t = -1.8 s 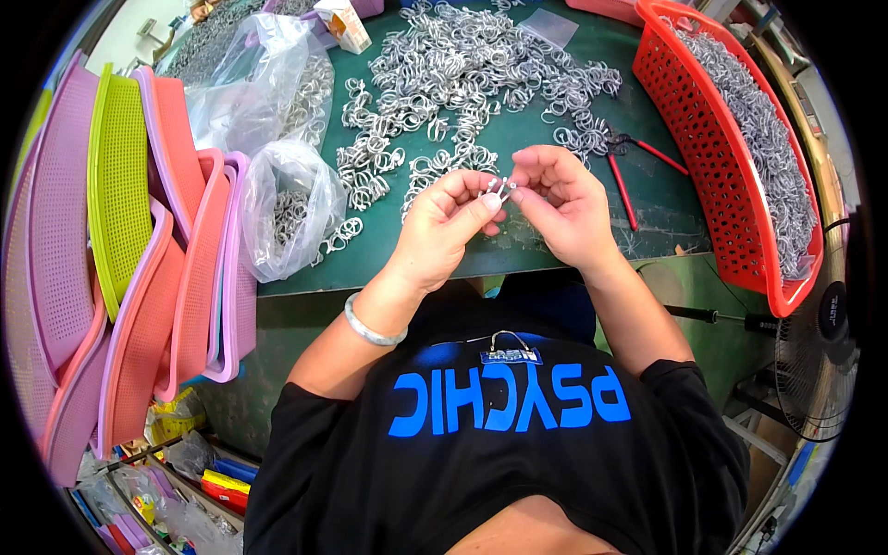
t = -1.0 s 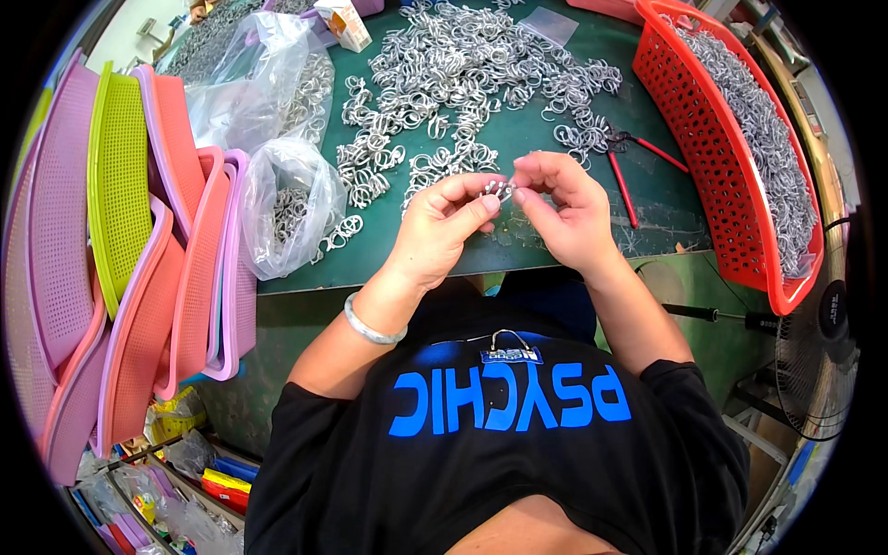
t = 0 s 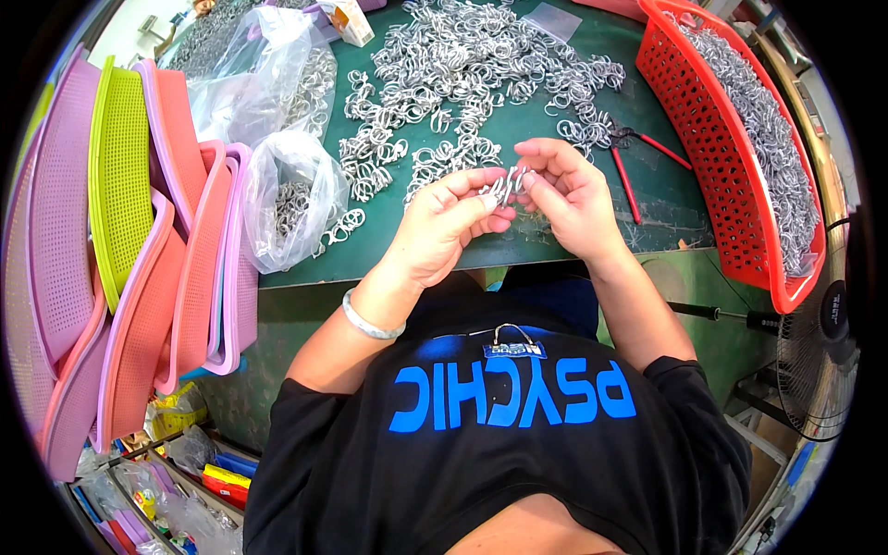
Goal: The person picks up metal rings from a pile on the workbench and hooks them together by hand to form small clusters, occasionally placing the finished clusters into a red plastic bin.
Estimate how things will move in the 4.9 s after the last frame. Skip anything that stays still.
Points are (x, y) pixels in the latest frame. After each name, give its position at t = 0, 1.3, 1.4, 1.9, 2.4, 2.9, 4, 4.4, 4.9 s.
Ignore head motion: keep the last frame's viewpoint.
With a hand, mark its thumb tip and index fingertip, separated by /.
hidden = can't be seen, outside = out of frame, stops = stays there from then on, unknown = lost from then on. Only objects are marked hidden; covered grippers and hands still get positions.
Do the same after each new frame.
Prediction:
small cluster of silver rings: (508, 186) (503, 190) (503, 192) (507, 194) (503, 190) (508, 193) (516, 200) (517, 202) (505, 199)
left hand: (489, 195)/(504, 174) (496, 197)/(504, 178) (499, 201)/(504, 178) (503, 211)/(506, 175) (496, 198)/(505, 176) (486, 189)/(508, 181) (498, 198)/(507, 196) (504, 201)/(508, 198) (494, 206)/(506, 195)
right hand: (529, 177)/(518, 160) (521, 186)/(511, 175) (522, 187)/(511, 175) (532, 192)/(517, 178) (525, 192)/(516, 178) (522, 185)/(515, 185) (527, 184)/(518, 191) (527, 189)/(519, 194) (519, 192)/(518, 200)

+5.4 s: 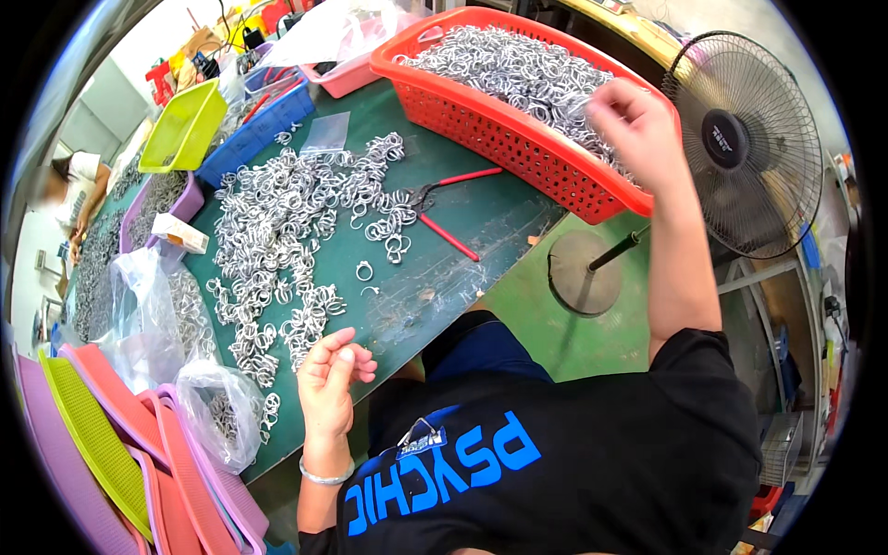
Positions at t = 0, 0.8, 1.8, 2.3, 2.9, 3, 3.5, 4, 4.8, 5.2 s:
small cluster of silver rings: (397, 248) (397, 248) (394, 249) (370, 259) (348, 315) (347, 316) (346, 319) (354, 324) stops
right hand: (590, 111)/(592, 113) (462, 237)/(449, 222) (400, 245)/(398, 241) (372, 253)/(369, 251) (353, 297)/(347, 298) (353, 297)/(346, 299) (355, 298)/(349, 305) (357, 304)/(348, 309) (362, 315)/(351, 314) (364, 319)/(352, 318)

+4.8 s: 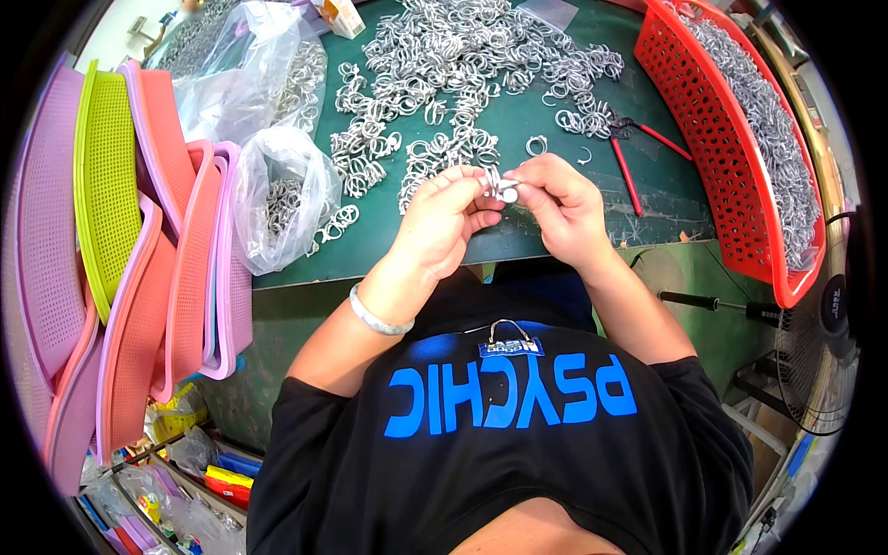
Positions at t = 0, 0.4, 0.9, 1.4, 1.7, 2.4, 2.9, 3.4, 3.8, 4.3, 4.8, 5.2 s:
small cluster of silver rings: (499, 187) (499, 190) (462, 199) (403, 211) (391, 219) (372, 169) (387, 160) (408, 162) (416, 166) hidden hidden hidden
small cluster of silver rings: hidden hidden hidden hidden hidden (409, 121) (430, 142) (452, 143) (461, 144) (462, 154) (457, 159) (452, 156)
left hand: (479, 177)/(490, 176) (481, 184)/(493, 185) (457, 196)/(465, 195) (400, 205)/(406, 205) (390, 209)/(399, 193) (376, 151)/(373, 122) (419, 145)/(421, 132) (442, 157)/(436, 151) (450, 164)/(443, 161) (451, 152)/(453, 159) (441, 148)/(447, 157) (435, 144)/(441, 154)
right hand: (522, 186)/(512, 177) (522, 190)/(515, 180) (523, 157)/(509, 140) (431, 118)/(418, 112) (412, 135)/(404, 128) (406, 119)/(413, 128) (443, 135)/(445, 141) (474, 148)/(462, 144) (472, 156)/(463, 142) (479, 164)/(469, 142) (477, 172)/(474, 159) (471, 176)/(474, 165)

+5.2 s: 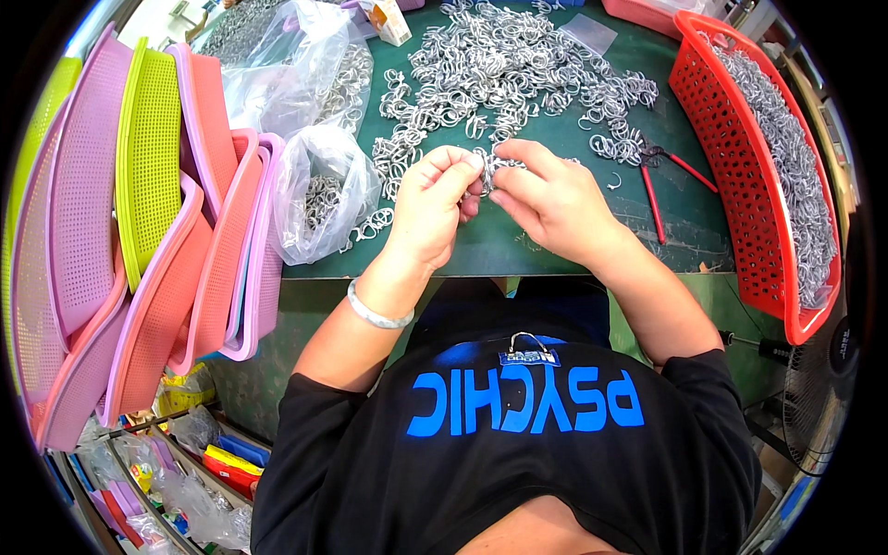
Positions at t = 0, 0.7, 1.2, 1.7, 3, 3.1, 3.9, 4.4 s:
small cluster of silver rings: hidden (468, 204) (465, 206) (462, 208) (475, 207) (474, 207) (509, 231) (592, 172)
small cluster of silver rings: (490, 171) (506, 166) (521, 161) (500, 191) (512, 201) (512, 201) (513, 231) (592, 172)
left hand: (474, 158)/(480, 168) (479, 168)/(482, 180) (488, 189)/(487, 198) (493, 206)/(490, 206) (475, 197)/(497, 174) (475, 198)/(498, 174) (500, 230)/(533, 210) (524, 203)/(557, 206)
right hand: (506, 192)/(510, 182) (517, 178)/(517, 155) (521, 169)/(516, 148) (508, 194)/(506, 196) (528, 197)/(525, 186) (528, 198)/(524, 187) (527, 230)/(503, 209) (616, 174)/(612, 157)

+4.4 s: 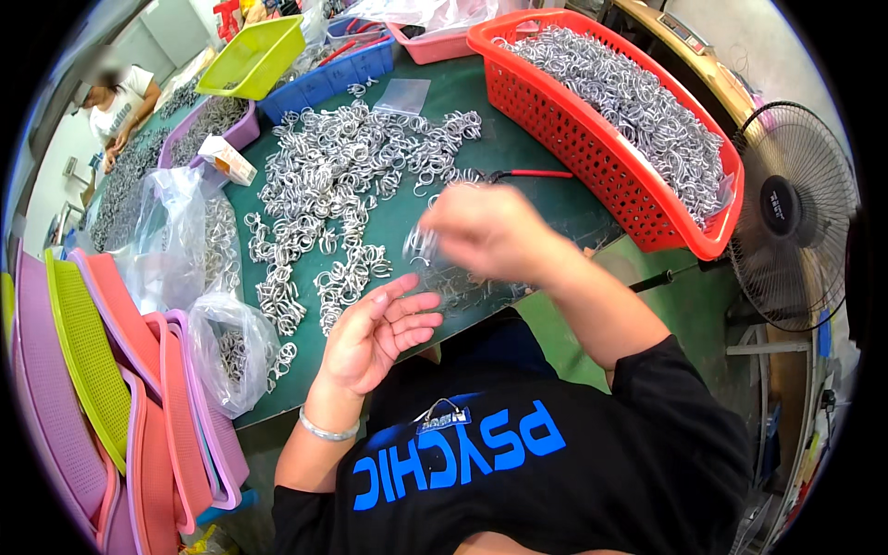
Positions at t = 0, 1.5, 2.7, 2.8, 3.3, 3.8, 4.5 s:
few tangled silver rings: hidden (335, 257) (351, 302) (353, 302) (356, 305) (356, 305) hidden
left hand: (382, 296)/(416, 281) (306, 275)/(344, 259) (327, 305)/(339, 251) (328, 308)/(339, 250) (340, 325)/(338, 251) (354, 327)/(334, 252) (139, 172)/(141, 169)
right hand: (443, 234)/(431, 223) (339, 176)/(308, 222) (375, 291)/(356, 277) (376, 292)/(356, 278) (375, 306)/(356, 283) (375, 306)/(362, 285) (402, 515)/(352, 483)

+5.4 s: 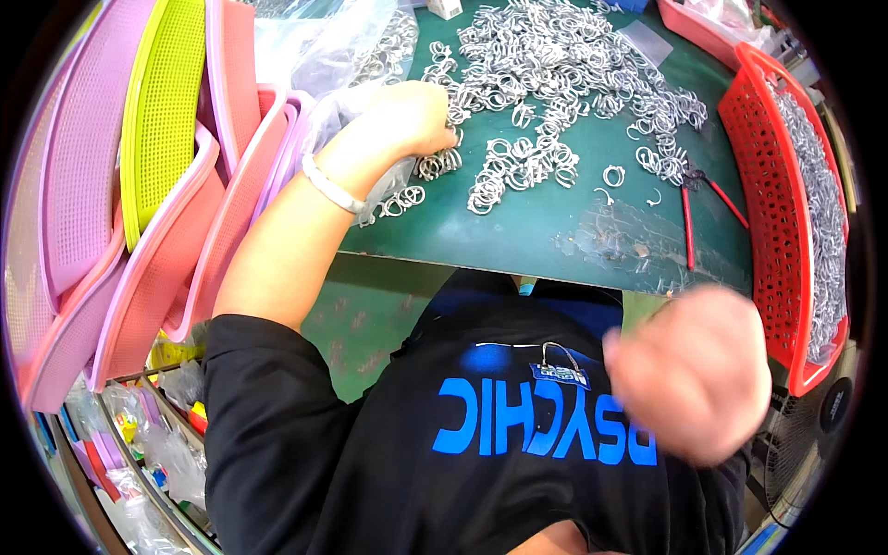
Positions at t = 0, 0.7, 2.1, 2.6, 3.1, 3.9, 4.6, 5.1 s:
single silver ring: hidden hidden (552, 150) (542, 153) (546, 172) (541, 170) stops
tangled clump of silver rings: hidden hidden (577, 160) (567, 162) (570, 178) (571, 207) (595, 188) (574, 212)
left hand: (451, 130)/(434, 102) (486, 136)/(484, 102) (557, 159)/(556, 140) (536, 154)/(542, 143) (527, 174)/(542, 161) (526, 209)/(535, 172) (535, 217)/(540, 172) (547, 232)/(551, 186)
right hand: (627, 374)/(632, 355) (557, 179)/(550, 150) (591, 161)/(583, 126) (581, 164)/(574, 133) (589, 189)/(576, 155) (591, 213)/(581, 176) (603, 213)/(596, 171) (586, 224)/(582, 174)

